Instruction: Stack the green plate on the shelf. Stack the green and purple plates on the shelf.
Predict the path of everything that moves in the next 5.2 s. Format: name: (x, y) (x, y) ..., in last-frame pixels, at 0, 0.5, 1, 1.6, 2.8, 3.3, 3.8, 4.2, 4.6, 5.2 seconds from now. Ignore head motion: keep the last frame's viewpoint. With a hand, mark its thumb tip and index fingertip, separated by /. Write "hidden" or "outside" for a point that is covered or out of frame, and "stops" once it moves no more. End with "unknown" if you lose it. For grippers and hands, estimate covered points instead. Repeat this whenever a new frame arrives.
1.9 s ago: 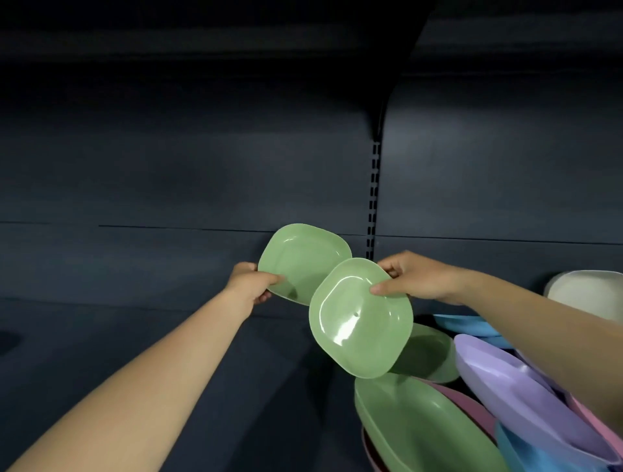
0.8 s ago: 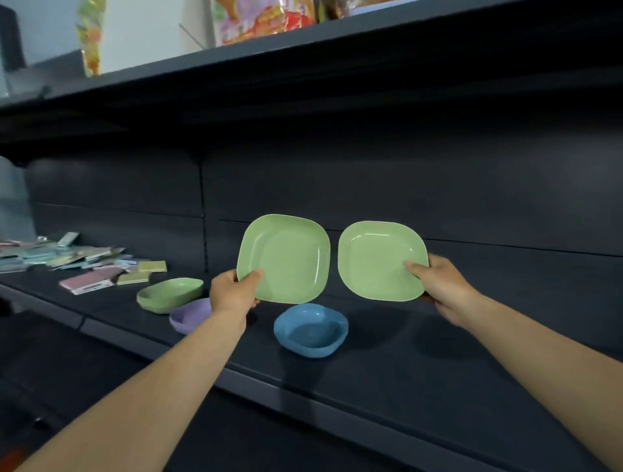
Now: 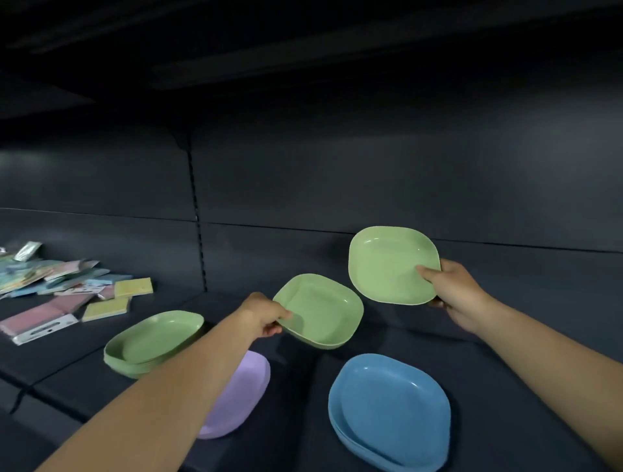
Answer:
green plastic plate: (318, 310) (333, 307) (439, 355) outside hidden hidden hidden outside stops
green plastic plate: (394, 266) (417, 281) (573, 300) outside (146, 314) (154, 330) (157, 338) stops
left hand: (291, 317)/(282, 314) (311, 304)/(293, 297) (403, 337)/(383, 323) outside/(567, 449) (152, 307)/(147, 306) (155, 328)/(158, 314) (156, 339)/(169, 318) (159, 314)/(173, 289) (232, 326)/(246, 290) outside
right hand: (420, 267)/(411, 267) (453, 287)/(443, 284) outside/(604, 310) outside (184, 312)/(190, 309) (181, 340)/(210, 322) (182, 349)/(205, 323) (191, 325)/(220, 298) (309, 389)/(342, 337) unknown

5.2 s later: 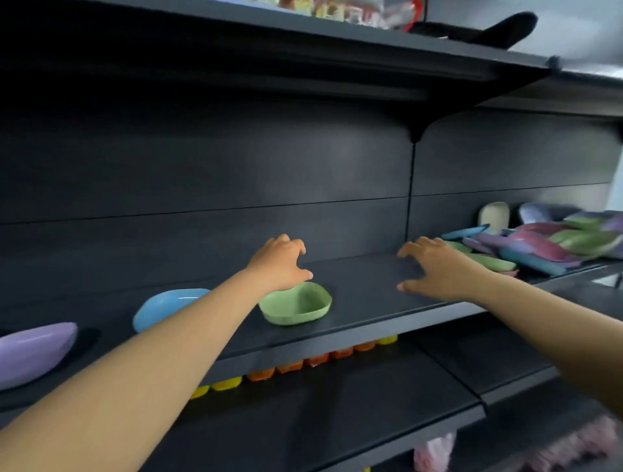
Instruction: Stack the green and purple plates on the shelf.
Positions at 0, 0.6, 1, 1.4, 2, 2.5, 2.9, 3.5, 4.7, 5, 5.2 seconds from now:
green plastic plate: (490, 262) (490, 262) (490, 262) (486, 260) (476, 263) (457, 248) (391, 244) (286, 287) (295, 295) (290, 298) (290, 298)
purple plastic plate: hidden (489, 245) (489, 245) (500, 246) (489, 253) (479, 230) (420, 223) (348, 267) (350, 266) (319, 264) (259, 272)
left hand: (314, 270)/(305, 247) (436, 248)/(422, 239) (465, 240)/(446, 245) (456, 258)/(450, 258) (451, 263)/(447, 260) (432, 250)/(429, 249) (369, 252)/(365, 252) (259, 301)/(256, 302) (280, 296)/(263, 303) (265, 276)/(253, 282) (236, 274)/(228, 269)
right hand: (393, 284)/(394, 249) (502, 257)/(499, 240) (522, 235)/(511, 224) (496, 236)/(481, 228) (488, 249)/(483, 248) (492, 221)/(469, 226) (428, 213)/(419, 215) (361, 265)/(359, 266) (361, 262)/(362, 263) (331, 256)/(335, 262) (272, 260)/(279, 268)

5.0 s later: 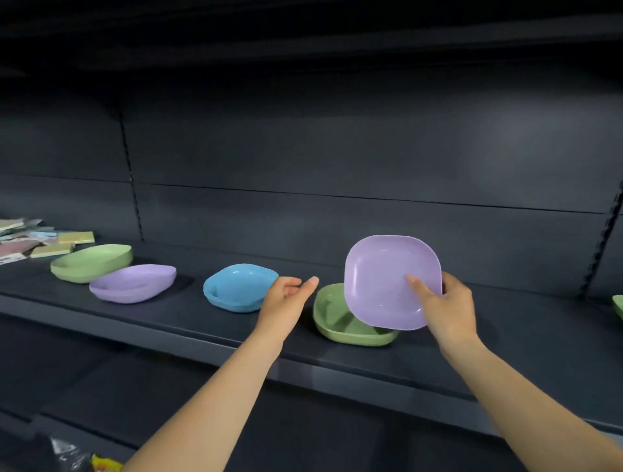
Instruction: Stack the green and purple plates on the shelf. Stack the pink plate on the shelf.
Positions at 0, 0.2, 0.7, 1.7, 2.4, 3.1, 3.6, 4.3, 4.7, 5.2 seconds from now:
purple plastic plate: (392, 282) (309, 270) (131, 261) (158, 279) stops
left hand: (314, 277)/(305, 279) (281, 266)/(277, 258) (108, 258)/(111, 250) (137, 282)/(143, 260) (165, 250)/(178, 230) (395, 314)/(401, 270) outside outside outside outside
right hand: (410, 276)/(416, 285) (324, 261)/(333, 273) (143, 258)/(154, 261) (166, 293)/(174, 264) (196, 256)/(216, 231) (474, 370)/(488, 302) outside outside outside outside

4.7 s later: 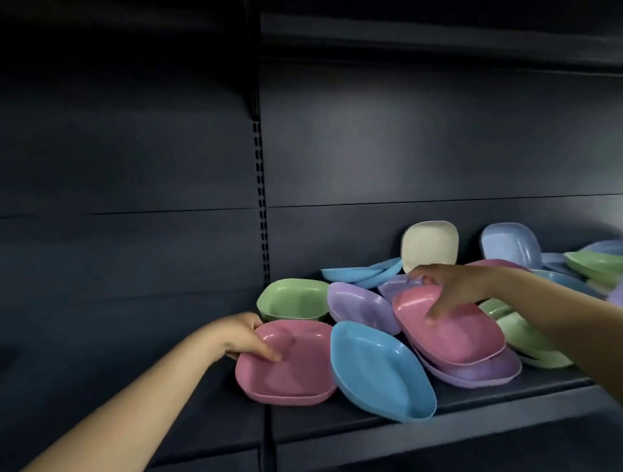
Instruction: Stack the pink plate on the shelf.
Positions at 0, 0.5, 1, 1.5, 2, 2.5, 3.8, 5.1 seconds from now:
pink plastic plate: (288, 362) (278, 361) (224, 326) (24, 393) (19, 383) outside hidden hidden
pink plastic plate: (449, 325) (452, 324) (397, 260) (160, 307) (140, 341) (92, 352) (25, 387) (25, 387)
left hand: (281, 358)/(272, 344) (273, 364)/(256, 351) (207, 341)/(194, 333) (3, 388)/outside (12, 369)/(19, 364) outside (56, 343)/(64, 299) (279, 315)/(262, 308)
right hand: (425, 322)/(406, 279) (430, 321)/(421, 305) (387, 243)/(390, 241) (169, 287)/(200, 287) (155, 336)/(181, 338) (119, 348)/(142, 340) (101, 342)/(146, 301) (364, 316)/(379, 297)

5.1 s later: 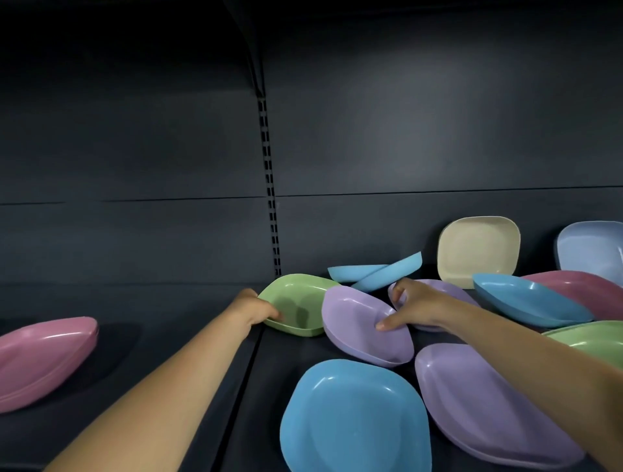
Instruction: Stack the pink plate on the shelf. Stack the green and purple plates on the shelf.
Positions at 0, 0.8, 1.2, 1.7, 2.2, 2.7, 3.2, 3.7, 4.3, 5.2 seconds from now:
green plastic plate: (298, 304) (292, 302) (264, 292) (138, 261) outside outside outside outside outside outside
purple plastic plate: (367, 326) (363, 325) (385, 299) (292, 258) (30, 301) outside (14, 280) (18, 267) outside outside
left hand: (280, 317)/(265, 307) (274, 314)/(262, 305) (238, 307)/(229, 297) (93, 292)/(94, 280) outside outside outside outside outside outside
right hand: (373, 331)/(397, 310) (375, 311)/(378, 310) (394, 271)/(397, 279) (300, 246)/(309, 246) outside/(29, 307) outside outside outside outside outside

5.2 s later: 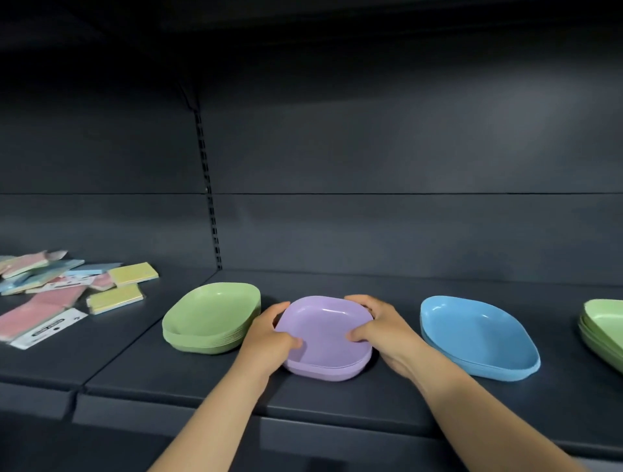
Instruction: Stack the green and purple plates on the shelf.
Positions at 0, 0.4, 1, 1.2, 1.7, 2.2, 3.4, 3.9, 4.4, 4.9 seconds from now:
blue plastic plate: outside outside outside outside outside outside outside outside outside (573, 320)
left hand: (296, 342)/(299, 303) (301, 331)/(296, 292) (607, 304)/(576, 265) outside outside outside outside outside outside (550, 323)/(505, 302)
right hand: (350, 339)/(339, 304) (355, 325)/(350, 303) outside outside unknown

